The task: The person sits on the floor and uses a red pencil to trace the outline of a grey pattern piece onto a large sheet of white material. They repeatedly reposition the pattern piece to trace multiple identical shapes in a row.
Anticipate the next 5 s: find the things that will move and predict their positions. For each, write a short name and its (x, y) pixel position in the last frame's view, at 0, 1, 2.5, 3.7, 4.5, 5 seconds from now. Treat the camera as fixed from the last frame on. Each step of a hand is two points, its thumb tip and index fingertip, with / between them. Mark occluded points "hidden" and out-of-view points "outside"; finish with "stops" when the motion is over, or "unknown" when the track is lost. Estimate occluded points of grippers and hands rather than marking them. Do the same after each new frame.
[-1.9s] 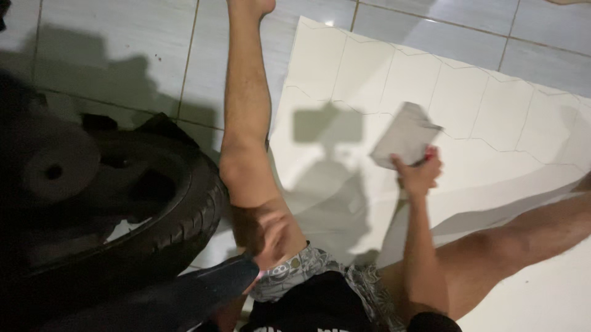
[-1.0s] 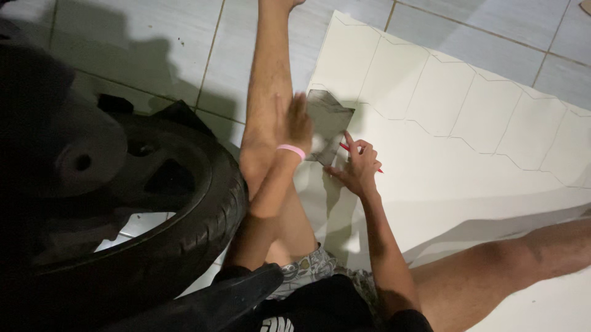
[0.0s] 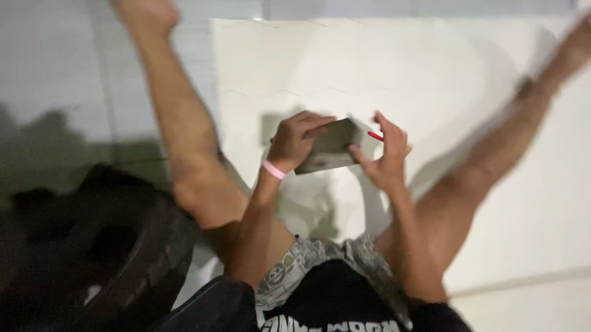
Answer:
grey pattern piece: (331, 145) (408, 89) (324, 113) (308, 122) (308, 121) (313, 117)
red pencil: (379, 137) (443, 106) (357, 124) (352, 144) (352, 141) (354, 139)
left hand: (322, 129)/(332, 116) (386, 69)/(382, 60) (294, 136)/(287, 116) (277, 118)/(278, 107) (280, 120)/(278, 108) (303, 132)/(298, 116)
right hand: (350, 150)/(374, 123) (439, 94)/(436, 90) (347, 136)/(356, 112) (322, 160)/(334, 125) stops

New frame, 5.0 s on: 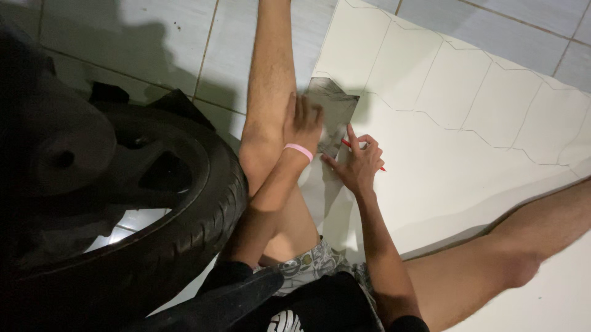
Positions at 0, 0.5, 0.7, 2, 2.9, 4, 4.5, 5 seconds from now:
grey pattern piece: (330, 115) (329, 112) (330, 112) (324, 98) (318, 110) (322, 113) (323, 114) (327, 103)
red pencil: (362, 154) (362, 153) (362, 152) (290, 127) (331, 76) (311, 164) (302, 159) (350, 161)
left hand: (314, 127)/(315, 108) (314, 128)/(317, 103) (313, 127)/(318, 102) (329, 146)/(331, 129) (322, 135)/(336, 118) (315, 109)/(329, 104) (310, 106)/(328, 97) (314, 112)/(334, 90)
right hand: (323, 160)/(348, 128) (325, 158)/(346, 127) (325, 158)/(346, 128) (306, 145)/(288, 133) (344, 82)/(334, 77) (315, 169)/(305, 155) (300, 159)/(295, 148) (351, 159)/(348, 152)

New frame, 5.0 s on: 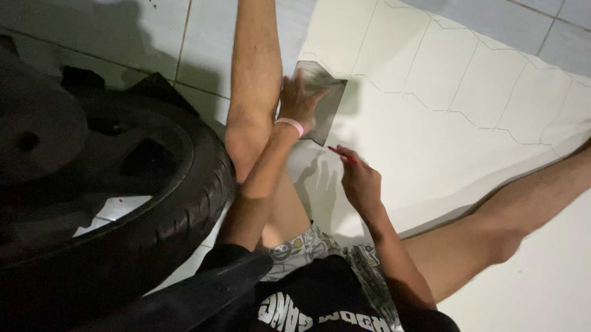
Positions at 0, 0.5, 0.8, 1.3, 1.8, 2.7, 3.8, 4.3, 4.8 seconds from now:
grey pattern piece: (319, 101) (355, 135) (374, 141) (371, 127) (372, 125) (372, 125) (361, 123) stops
red pencil: (345, 157) (407, 176) (397, 184) (407, 167) (406, 167) (405, 167) (381, 84) (387, 82) (416, 107)
left hand: (306, 111)/(326, 88) (371, 159)/(364, 113) (361, 138)/(358, 110) (341, 138)/(352, 111) (343, 138)/(355, 110) (341, 137)/(354, 111) (345, 129)/(369, 120) (346, 128)/(371, 121) (345, 128)/(367, 119)
right hand: (346, 155)/(343, 148) (399, 177)/(400, 174) (362, 186)/(392, 159) (372, 168)/(395, 141) (372, 169)/(394, 141) (370, 168)/(392, 142) (384, 90)/(374, 86) (391, 91)/(382, 86) (418, 106)/(412, 106)

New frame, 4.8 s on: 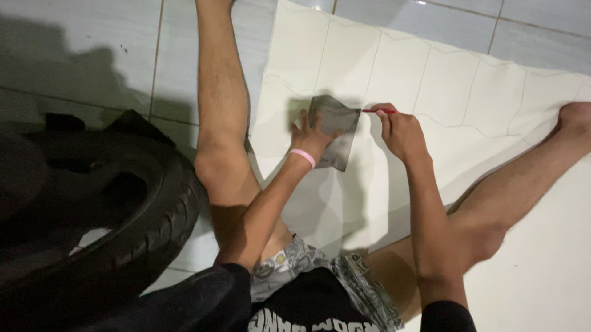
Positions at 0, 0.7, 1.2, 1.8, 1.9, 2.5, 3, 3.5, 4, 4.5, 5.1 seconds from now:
grey pattern piece: (334, 132) (337, 135) (342, 137) (397, 152) (394, 152) (390, 149) (391, 148) (393, 146) (380, 147) (374, 149) (379, 147)
red pencil: (379, 111) (321, 180) (381, 183) (422, 185) (421, 187) (420, 188) (422, 188) (422, 187) (422, 134) (387, 113) (441, 132)
left hand: (322, 141)/(342, 128) (305, 141)/(336, 123) (316, 157)/(329, 116) (362, 173)/(373, 134) (362, 167)/(370, 133) (361, 166)/(371, 137) (362, 166)/(372, 135) (364, 171)/(373, 133) (365, 160)/(388, 144) (361, 168)/(385, 146) (363, 162)/(388, 146)
right hand: (380, 110)/(376, 110) (323, 184)/(313, 170) (381, 181)/(377, 175) (392, 191)/(419, 169) (392, 191)/(416, 169) (391, 186)/(412, 165) (391, 185)/(411, 164) (391, 184)/(412, 164) (431, 138)/(422, 130) (393, 115)/(386, 113) (443, 131)/(436, 133)

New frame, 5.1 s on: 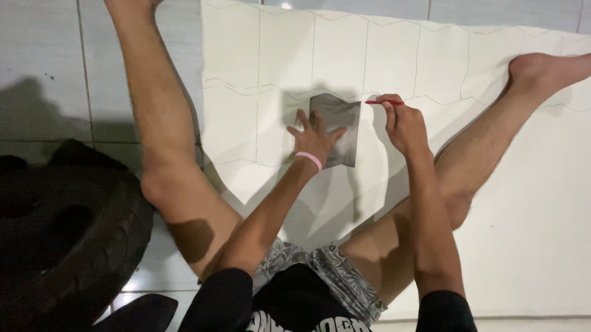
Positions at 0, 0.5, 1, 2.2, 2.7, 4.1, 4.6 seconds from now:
grey pattern piece: (334, 130) (335, 128) (331, 127) (346, 129) (349, 124) (351, 116) (343, 119)
red pencil: (384, 102) (360, 174) (329, 174) (382, 155) (386, 152) (406, 130) (337, 80)
left hand: (322, 149)/(343, 127) (317, 141)/(343, 125) (318, 144)/(340, 127) (323, 157)/(322, 125) (325, 151)/(326, 119) (327, 146)/(332, 106) (328, 136)/(346, 114)
right hand: (386, 102)/(381, 105) (364, 184)/(350, 167) (338, 179)/(325, 166) (355, 168)/(372, 140) (357, 163)/(375, 134) (378, 136)/(393, 122) (340, 80)/(334, 82)

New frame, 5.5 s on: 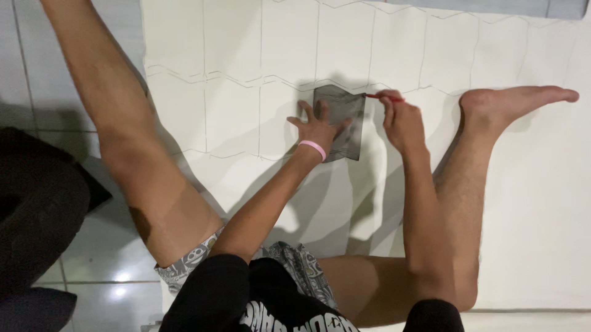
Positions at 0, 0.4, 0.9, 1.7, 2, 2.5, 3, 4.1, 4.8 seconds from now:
grey pattern piece: (338, 124) (339, 120) (339, 119) (340, 113) (339, 118) (361, 106) (323, 146) (359, 140) (366, 126)
red pencil: (384, 97) (401, 123) (373, 154) (369, 153) (415, 179) outside hidden (401, 163) (403, 158)
left hand: (326, 141)/(349, 120) (325, 136)/(351, 111) (326, 131)/(355, 104) (320, 123)/(355, 99) (314, 144)/(347, 97) (334, 140)/(348, 136) (310, 184)/(297, 161) (329, 157)/(325, 134) (338, 152)/(340, 120)
right hand: (384, 102)/(379, 100) (401, 122)/(396, 114) (374, 150)/(369, 138) (368, 156)/(363, 149) (421, 181)/(412, 174) (481, 292)/(495, 301) (365, 297)/(374, 294) (370, 176)/(383, 148) (371, 165)/(390, 141)

